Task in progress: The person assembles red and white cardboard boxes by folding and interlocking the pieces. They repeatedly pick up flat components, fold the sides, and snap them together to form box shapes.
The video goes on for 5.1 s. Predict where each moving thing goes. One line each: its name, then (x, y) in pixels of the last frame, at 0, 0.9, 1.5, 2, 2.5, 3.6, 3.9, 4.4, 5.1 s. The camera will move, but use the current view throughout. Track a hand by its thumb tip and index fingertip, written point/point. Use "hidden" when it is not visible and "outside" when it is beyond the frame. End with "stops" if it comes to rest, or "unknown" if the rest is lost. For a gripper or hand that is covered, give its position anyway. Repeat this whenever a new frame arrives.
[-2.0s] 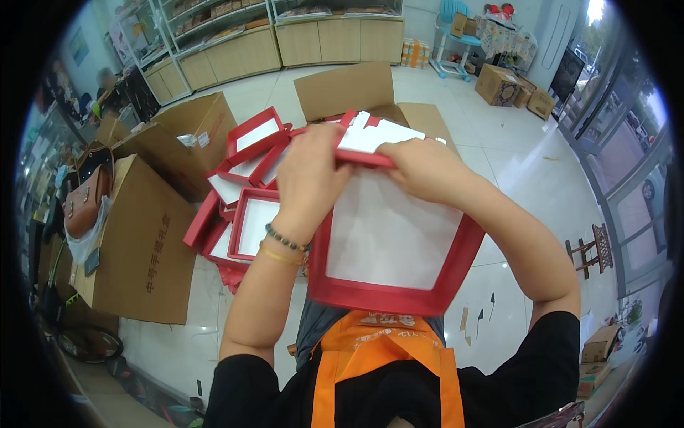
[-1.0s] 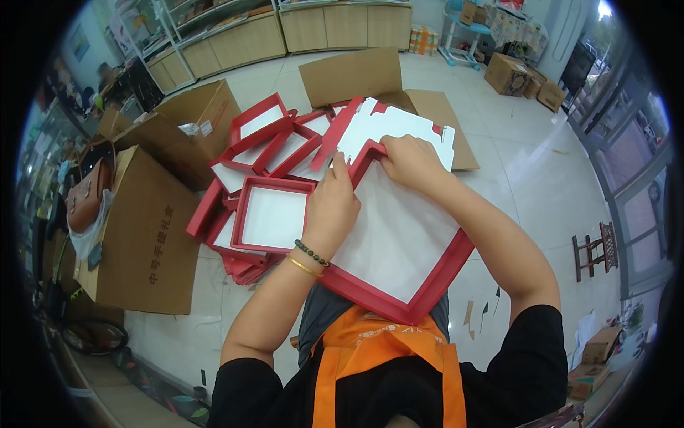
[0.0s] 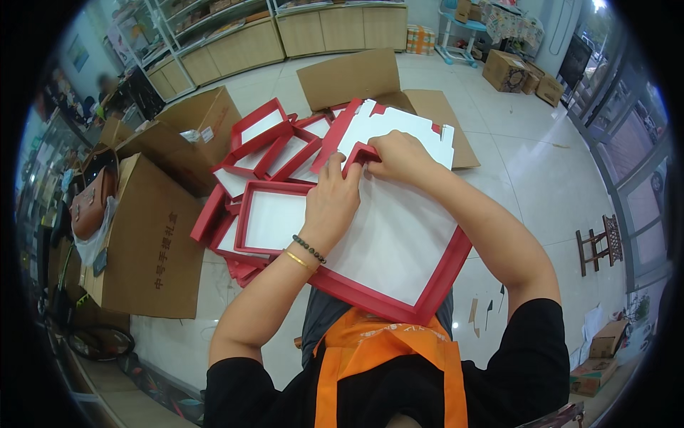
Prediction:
red and white cardboard box tray: (390, 235) (379, 243) (379, 245) (382, 243) (384, 247) (224, 195) (218, 201) stops
left hand: (348, 186)/(351, 172) (341, 185)/(344, 168) (342, 186)/(347, 172) (342, 184)/(343, 180) (335, 207)/(331, 193) (237, 213)/(247, 220) (294, 236)/(299, 238) (350, 223)/(352, 220) (345, 166)/(342, 174)
right hand: (373, 168)/(380, 161) (354, 172)/(361, 165) (356, 174)/(365, 167) (361, 174)/(367, 165) (367, 189)/(364, 168) (421, 205)/(413, 210) (427, 214)/(424, 216) (416, 214)/(423, 217) (444, 194)/(452, 198)

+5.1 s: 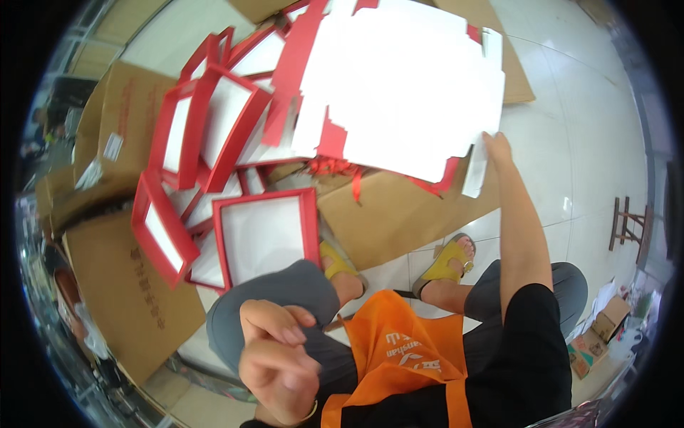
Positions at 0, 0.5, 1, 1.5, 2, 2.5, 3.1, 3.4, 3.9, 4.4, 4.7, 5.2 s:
flat white and red box blank: (401, 91) (409, 86) (411, 85) (411, 86) (410, 85) (412, 86) (435, 74) (644, 125) hidden hidden hidden hidden
left hand: (303, 376)/(301, 372) (314, 328)/(316, 311) (303, 325)/(306, 304) (304, 328)/(313, 307) (298, 322)/(306, 305) (301, 325)/(313, 307) (314, 320)/(322, 301) (331, 296)/(330, 262) unknown
right hand: (478, 131)/(487, 133) (482, 126)/(487, 128) (489, 125)/(491, 127) (489, 128)/(489, 127) (488, 127)/(490, 129) (492, 120)/(492, 124) (518, 72)/(511, 65) unknown

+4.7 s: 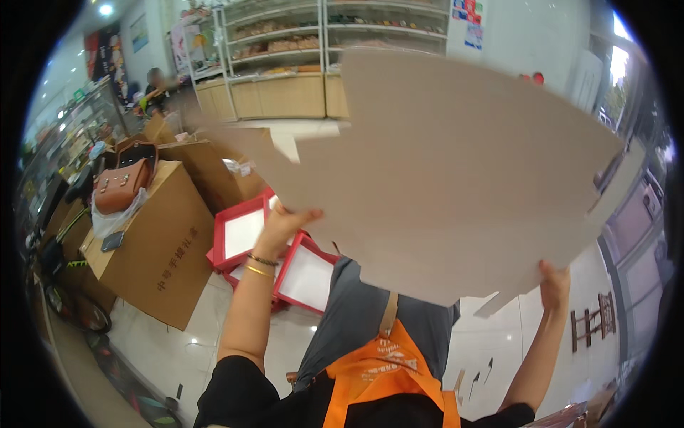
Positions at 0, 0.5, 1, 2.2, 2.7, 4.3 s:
flat white and red box blank: (449, 182) (432, 182) (427, 192) (392, 291) (396, 287) (411, 268)
left hand: (319, 210)/(318, 195) (317, 209)/(318, 200) (315, 221)/(315, 207) (318, 291)/(313, 279) (336, 335)/(359, 325) (357, 326)/(362, 283)
right hand: (545, 266)/(552, 240) (543, 263)/(547, 242) (530, 257)/(534, 241) (417, 370)/(411, 346) (415, 371)/(413, 345) (404, 335)/(413, 300)

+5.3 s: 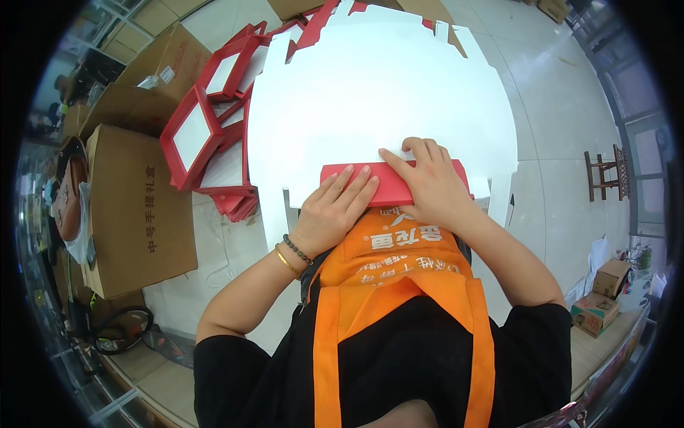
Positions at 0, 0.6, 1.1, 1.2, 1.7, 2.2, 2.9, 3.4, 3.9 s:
flat white and red box blank: (383, 102) (386, 101) (383, 97) (384, 96) (384, 100) (382, 97) (373, 75) (360, 103) (357, 105)
left hand: (359, 199)/(374, 177) (359, 205)/(373, 182) (369, 206)/(365, 157) (368, 209)/(365, 160) (362, 211)/(367, 179) (377, 200)/(358, 184) (381, 162)/(352, 145) (369, 182)/(367, 153) (369, 180)/(367, 177)
right hand: (403, 197)/(389, 151) (419, 202)/(409, 177) (422, 194)/(396, 164) (422, 196)/(396, 167) (420, 199)/(409, 179) (406, 196)/(420, 182) (400, 161)/(415, 139) (421, 184)/(420, 152) (428, 182)/(426, 171)

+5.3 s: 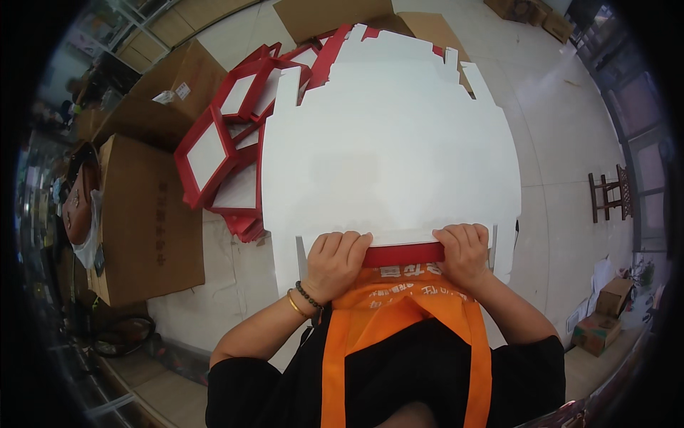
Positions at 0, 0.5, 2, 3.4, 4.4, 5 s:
flat white and red box blank: (390, 144) (387, 144) (369, 123) (420, 142) (374, 148) (376, 147)
left hand: (359, 246)/(366, 235) (361, 249)/(367, 237) (378, 204)/(362, 149) (320, 166)/(304, 144) (353, 242)/(365, 217) (364, 256)/(371, 236)
right hand: (443, 244)/(437, 230) (439, 244)/(435, 232) (423, 191)/(432, 142) (511, 137)/(506, 125) (419, 240)/(403, 218) (424, 255)/(415, 232)

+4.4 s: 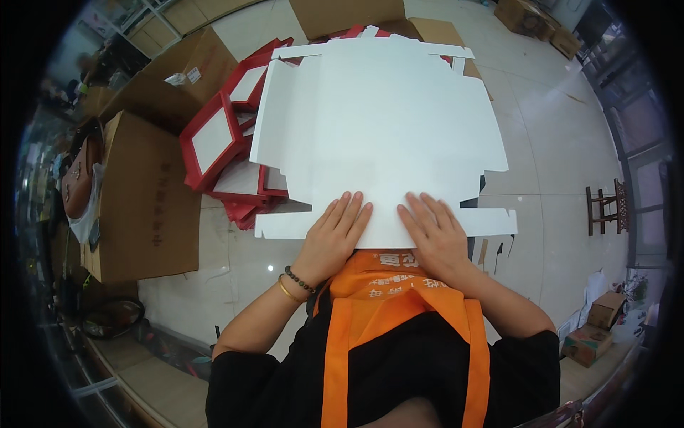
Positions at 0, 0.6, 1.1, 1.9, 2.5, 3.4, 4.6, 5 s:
flat white and red box blank: (382, 139) (384, 139) (382, 120) (387, 112) (395, 128) (391, 111) (391, 130) (387, 107)
left hand: (354, 229)/(368, 205) (365, 245)/(373, 225) (371, 203)/(352, 193) (371, 179)/(366, 183) (382, 189)/(368, 183) (376, 184)/(372, 170) (360, 223)/(371, 208) (364, 180)/(374, 173)
right hand: (420, 232)/(405, 209) (423, 247)/(416, 224) (408, 196)/(425, 204) (411, 188)/(416, 165) (433, 202)/(420, 177) (409, 190)/(435, 175) (443, 225)/(434, 216) (434, 181)/(426, 181)

